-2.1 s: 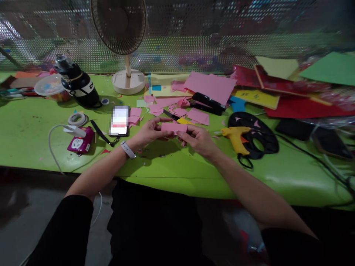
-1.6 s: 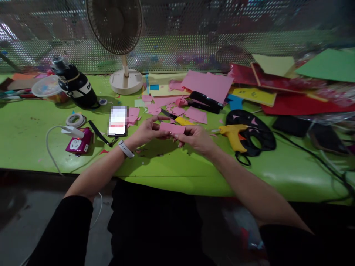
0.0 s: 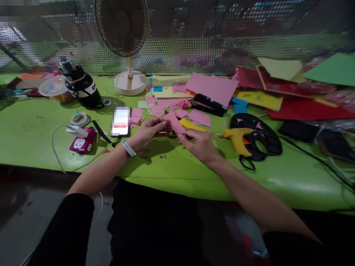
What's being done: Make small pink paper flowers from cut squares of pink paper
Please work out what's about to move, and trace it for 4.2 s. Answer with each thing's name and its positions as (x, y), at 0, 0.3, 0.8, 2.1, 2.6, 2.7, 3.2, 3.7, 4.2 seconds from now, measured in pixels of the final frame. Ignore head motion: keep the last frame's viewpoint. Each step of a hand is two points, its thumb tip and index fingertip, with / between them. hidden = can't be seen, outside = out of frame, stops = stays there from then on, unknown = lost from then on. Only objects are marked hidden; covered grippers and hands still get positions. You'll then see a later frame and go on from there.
pink paper piece: (175, 123) (174, 124) (174, 131) (177, 131) (180, 132) (180, 133) (176, 137) (176, 132) (176, 139)
left hand: (169, 122)/(166, 125) (168, 122)/(165, 125) (173, 131)/(169, 133) (177, 134)/(177, 136) (177, 135)/(177, 138) (178, 136)/(177, 139) (179, 143)/(177, 145) (177, 139)/(175, 141) (177, 141)/(172, 142)
right hand: (176, 135)/(179, 143) (182, 136)/(177, 127) (178, 138)/(171, 138) (178, 133)/(180, 134) (186, 126)/(187, 130) (183, 127)/(185, 135) (176, 136)/(183, 142) (177, 135)/(183, 144) (176, 135)/(184, 146)

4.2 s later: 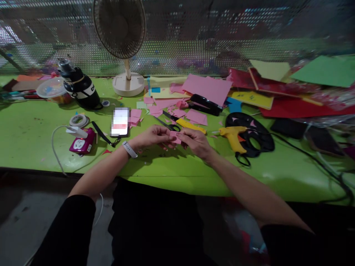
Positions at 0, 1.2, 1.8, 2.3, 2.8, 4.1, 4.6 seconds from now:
pink paper piece: (175, 137) (161, 116) (164, 114) (165, 118) (165, 119) stops
black-handled scissors: (169, 126) (171, 130) (178, 126) (176, 129) stops
left hand: (176, 140)/(171, 141) (163, 117)/(158, 119) (165, 116)/(159, 120) (167, 119)/(164, 123) (167, 120)/(165, 125) (166, 119)/(164, 124) (168, 120)/(165, 123)
right hand: (175, 134)/(183, 145) (175, 136)/(178, 135) (176, 136)/(177, 134) (174, 140)/(176, 138) (174, 139)/(176, 139) (175, 137)/(179, 140) (176, 138)/(179, 139)

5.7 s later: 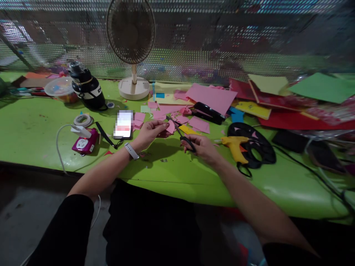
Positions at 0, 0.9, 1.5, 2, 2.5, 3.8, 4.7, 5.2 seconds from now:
pink paper piece: (170, 127) (169, 126) (168, 124) (173, 130) (175, 133) (169, 143) (167, 148) (167, 148)
black-handled scissors: (182, 135) (183, 133) (180, 138) (182, 141) stops
small pink paper piece: (182, 120) (182, 120) (182, 120) (182, 120) (182, 120) (182, 120) (178, 125) (175, 129)
left hand: (169, 125)/(167, 127) (167, 123)/(166, 125) (164, 126)/(165, 121) (167, 126)/(169, 127) (169, 132)/(174, 128) (166, 143)/(171, 136) (166, 134)/(166, 136) (172, 135)/(176, 124)
right hand: (179, 143)/(183, 146) (180, 141)/(185, 144) (178, 144)/(183, 145) (179, 147)/(184, 142) (181, 142)/(183, 139) (179, 144)/(174, 142) unknown

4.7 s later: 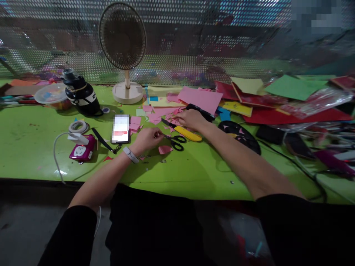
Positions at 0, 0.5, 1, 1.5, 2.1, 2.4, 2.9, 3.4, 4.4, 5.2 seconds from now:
small pink paper piece: (175, 127) (172, 131) (176, 130) (175, 131) (175, 133) stops
left hand: (164, 136)/(163, 138) (170, 137)/(172, 126) (175, 137)/(173, 126) (174, 135)/(171, 133) (175, 135)/(168, 124) (174, 134)/(168, 124) (174, 135)/(168, 124) (174, 136)/(168, 125) stops

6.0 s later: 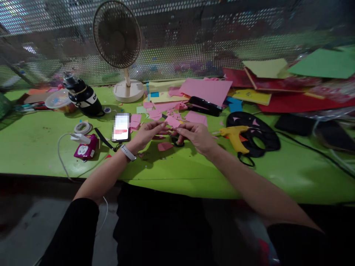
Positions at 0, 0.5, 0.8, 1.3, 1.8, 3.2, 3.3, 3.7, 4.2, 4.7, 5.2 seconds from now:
black-handled scissors: (176, 140) (176, 140) (176, 140) (176, 140) (176, 140) (176, 140) (176, 140) (176, 140) (176, 140) (175, 138) (179, 134)
small pink paper piece: (173, 123) (170, 131) (170, 131) (171, 131) (172, 131) (172, 135) (172, 135) (172, 133) (171, 127) (162, 122) (160, 121)
left hand: (166, 124)/(167, 125) (168, 130)/(166, 135) (170, 133)/(167, 137) (171, 135)/(173, 136) (170, 136)/(174, 138) (172, 136)/(173, 141) (171, 135)/(171, 141) (173, 137)/(170, 141) (170, 128)/(166, 130) (164, 123)/(162, 126) (160, 121)/(160, 123)
right hand: (173, 130)/(175, 133) (174, 138)/(169, 135) (173, 138)/(170, 138) (172, 133)/(174, 133) (172, 134)/(175, 135) (170, 136)/(177, 141) (171, 136)/(176, 141) (171, 135)/(175, 138) (173, 136)/(177, 136) (180, 143)/(185, 140) (183, 142)/(186, 138)

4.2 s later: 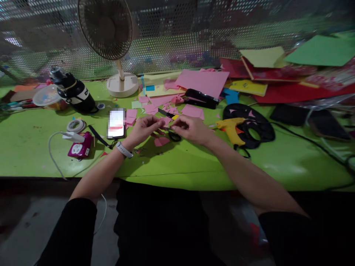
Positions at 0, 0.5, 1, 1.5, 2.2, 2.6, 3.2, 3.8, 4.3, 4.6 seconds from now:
black-handled scissors: (171, 134) (171, 133) (175, 129) (164, 127) stops
small pink paper piece: (167, 122) (158, 118) (155, 116) (155, 116) (157, 117) (157, 117) (157, 117) stops
left hand: (165, 123)/(162, 126) (159, 118)/(158, 121) (156, 117)/(156, 119) (155, 115)/(155, 117) (157, 116)/(156, 119) stops
right hand: (169, 132)/(174, 131) (176, 138)/(181, 134) (179, 137)/(182, 133) (166, 136)/(172, 133) (165, 138)/(171, 133) (165, 139)/(172, 134) (164, 135)/(173, 133) stops

